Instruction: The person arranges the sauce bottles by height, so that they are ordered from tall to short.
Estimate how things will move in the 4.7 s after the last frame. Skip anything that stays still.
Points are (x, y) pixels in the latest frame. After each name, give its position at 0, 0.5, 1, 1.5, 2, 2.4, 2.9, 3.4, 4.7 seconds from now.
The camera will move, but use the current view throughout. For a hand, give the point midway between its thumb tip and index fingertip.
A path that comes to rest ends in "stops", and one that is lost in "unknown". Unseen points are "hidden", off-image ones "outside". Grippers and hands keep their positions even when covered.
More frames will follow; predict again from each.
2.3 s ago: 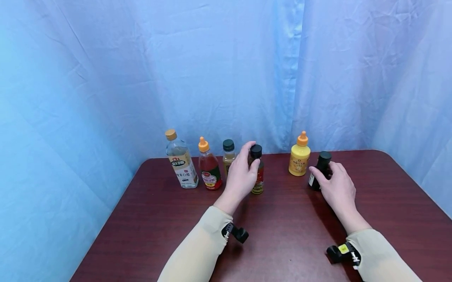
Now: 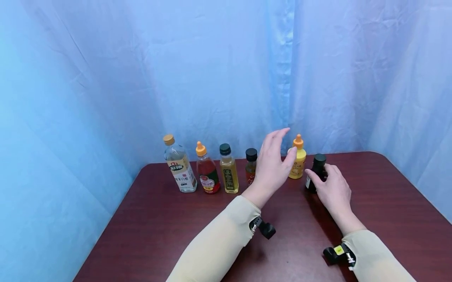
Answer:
yellow squeeze bottle with orange cap: (298, 160) (298, 160) (298, 160) (300, 161) (299, 161) (298, 163) (292, 166) (291, 179) (284, 183)
left hand: (296, 138) (301, 136) (300, 138) (303, 140) (302, 142) (301, 144) (295, 146) (294, 158) (286, 163)

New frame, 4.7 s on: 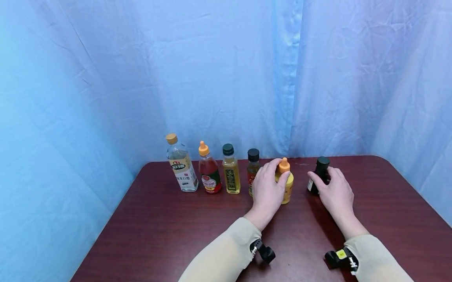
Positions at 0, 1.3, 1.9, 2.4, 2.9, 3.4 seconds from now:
small dark bottle with green cap: (319, 175) (319, 176) (317, 181) (314, 186) stops
left hand: (289, 165) (285, 166) (270, 176) (255, 187) (249, 195) (248, 200)
right hand: (318, 172) (317, 171) (315, 175) (311, 180) stops

